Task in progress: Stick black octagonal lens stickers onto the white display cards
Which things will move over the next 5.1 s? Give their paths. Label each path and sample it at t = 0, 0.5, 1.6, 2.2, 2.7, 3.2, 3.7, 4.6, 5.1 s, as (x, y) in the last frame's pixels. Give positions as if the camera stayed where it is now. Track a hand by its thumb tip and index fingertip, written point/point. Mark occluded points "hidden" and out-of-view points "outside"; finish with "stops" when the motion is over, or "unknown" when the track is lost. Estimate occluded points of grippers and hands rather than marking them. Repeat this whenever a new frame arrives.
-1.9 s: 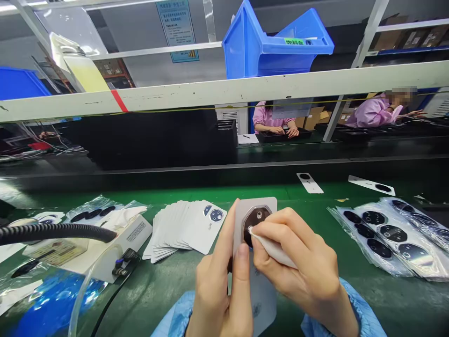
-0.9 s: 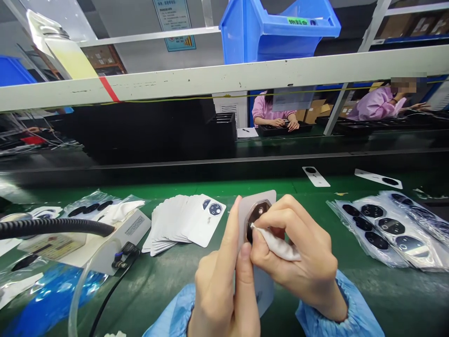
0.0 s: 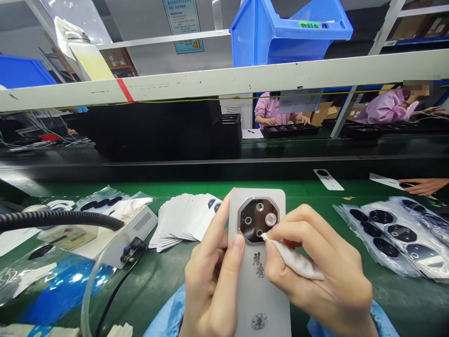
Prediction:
white display card with camera design: (258, 267) (255, 261) (257, 261) (256, 264) (260, 265) (262, 271) (261, 276) (260, 265) (259, 275)
rolled white wiping cloth: (295, 259) (282, 253) (286, 254) (311, 259) (295, 260) (330, 268) (335, 275) (288, 260) (333, 286)
left hand: (244, 232)/(227, 198) (241, 235)/(228, 208) (245, 234)/(236, 205) (242, 223)/(233, 197) (246, 231)/(237, 201) (247, 228)/(239, 198) (246, 229)/(238, 197) (252, 243)/(229, 210) (247, 234)/(230, 200)
right hand: (273, 243)/(272, 249) (268, 238)/(264, 243) (269, 237)/(264, 242) (281, 239)/(283, 243) (276, 241)/(273, 247) (292, 242)/(300, 250) (300, 249)/(307, 261) (271, 244)/(265, 252) (292, 259)/(299, 270)

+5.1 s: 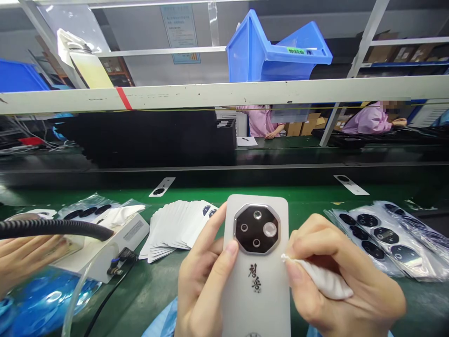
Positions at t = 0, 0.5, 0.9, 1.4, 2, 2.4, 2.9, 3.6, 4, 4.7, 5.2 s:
white display card with camera design: (255, 274) (257, 274) (257, 269) (257, 278) (258, 277) (251, 270) (254, 279) (256, 276) (257, 282) (266, 280) (263, 284)
rolled white wiping cloth: (320, 278) (310, 275) (282, 269) (319, 279) (302, 278) (259, 245) (312, 275) (279, 274) (320, 281) (284, 270) (302, 271)
left hand: (244, 236)/(227, 204) (243, 234)/(231, 206) (248, 240)/(232, 210) (243, 236)/(231, 207) (245, 241)/(229, 211) (241, 240)/(228, 211) (241, 236)/(230, 208) (247, 243)/(229, 210) (242, 236)/(234, 207) (259, 250)/(246, 212) (251, 250)/(238, 216)
right hand: (285, 257)/(291, 265) (278, 260)/(282, 265) (269, 251)/(260, 257) (287, 260)/(294, 273) (276, 257)/(274, 265) (265, 257)/(253, 252) (281, 258)/(283, 262) (273, 257)/(259, 258) (287, 260)/(289, 268) (273, 254)/(264, 249) (277, 253)/(271, 259)

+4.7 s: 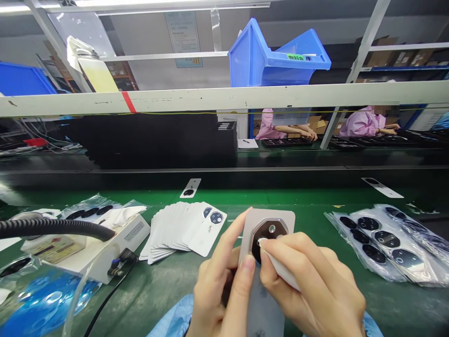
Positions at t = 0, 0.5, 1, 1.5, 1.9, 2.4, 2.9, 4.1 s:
white display card with camera design: (265, 279) (262, 283) (262, 290) (262, 279) (264, 279) (266, 290) (266, 291) (261, 288)
rolled white wiping cloth: (282, 270) (299, 271) (326, 286) (277, 269) (286, 268) (330, 279) (332, 280) (296, 286)
left hand: (258, 250)/(246, 213) (250, 249)/(238, 217) (245, 245)/(237, 214) (246, 256)/(234, 219) (251, 250)/(236, 217) (250, 250)/(239, 218) (248, 246)/(238, 214) (246, 247)/(232, 213)
right hand: (271, 254)/(262, 249) (276, 253)/(269, 258) (293, 257)/(295, 265) (269, 257)/(258, 248) (270, 250)/(262, 251) (301, 258)/(301, 261) (305, 259)/(301, 265) (279, 265)/(267, 272)

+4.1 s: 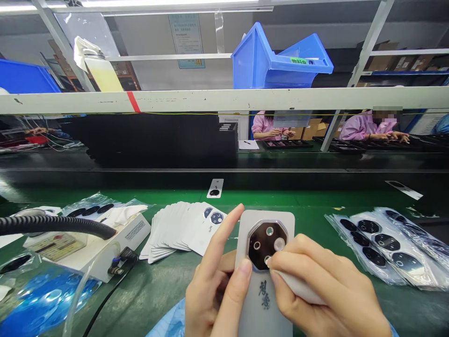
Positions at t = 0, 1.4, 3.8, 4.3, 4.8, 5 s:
white display card with camera design: (265, 287) hidden (268, 296) (269, 295) (270, 294) (269, 281)
rolled white wiping cloth: (299, 286) (301, 284) hidden hidden (340, 300) (308, 229)

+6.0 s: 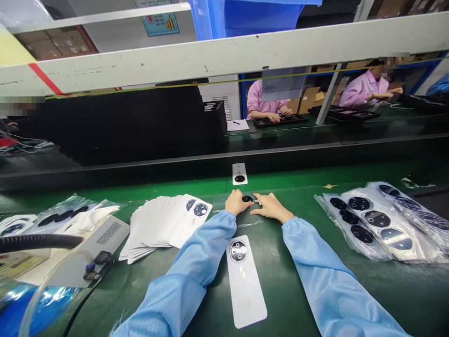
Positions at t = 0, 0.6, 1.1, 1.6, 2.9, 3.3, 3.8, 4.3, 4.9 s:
rolled white wiping cloth: (257, 200) hidden hidden (262, 199) (247, 246) stops
black octagonal lens sticker: (248, 198) (256, 203) (257, 204) (237, 201) (233, 248) stops
left hand: (248, 199)/(243, 196) (254, 202)/(250, 197) (257, 204)/(253, 197) (235, 197)/(235, 190) (237, 261)/(239, 238) stops
right hand: (253, 207)/(253, 200) (253, 208)/(254, 201) (253, 208)/(254, 201) (255, 202)/(257, 195) (242, 274)/(240, 236) stops

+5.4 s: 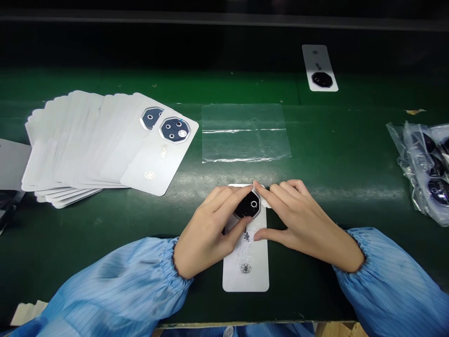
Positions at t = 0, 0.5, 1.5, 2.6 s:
white display card with camera design: (246, 237) (246, 237) (246, 237) (264, 69)
rolled white wiping cloth: (265, 201) (265, 201) (283, 200) (330, 163)
black octagonal lens sticker: (247, 204) (247, 204) (242, 209) (265, 47)
left hand: (248, 216)/(258, 188) (247, 217)/(255, 185) (248, 224)/(252, 182) (269, 64)/(259, 66)
right hand: (253, 237)/(252, 183) (253, 238)/(253, 184) (257, 210)/(256, 179) (319, 149)/(315, 147)

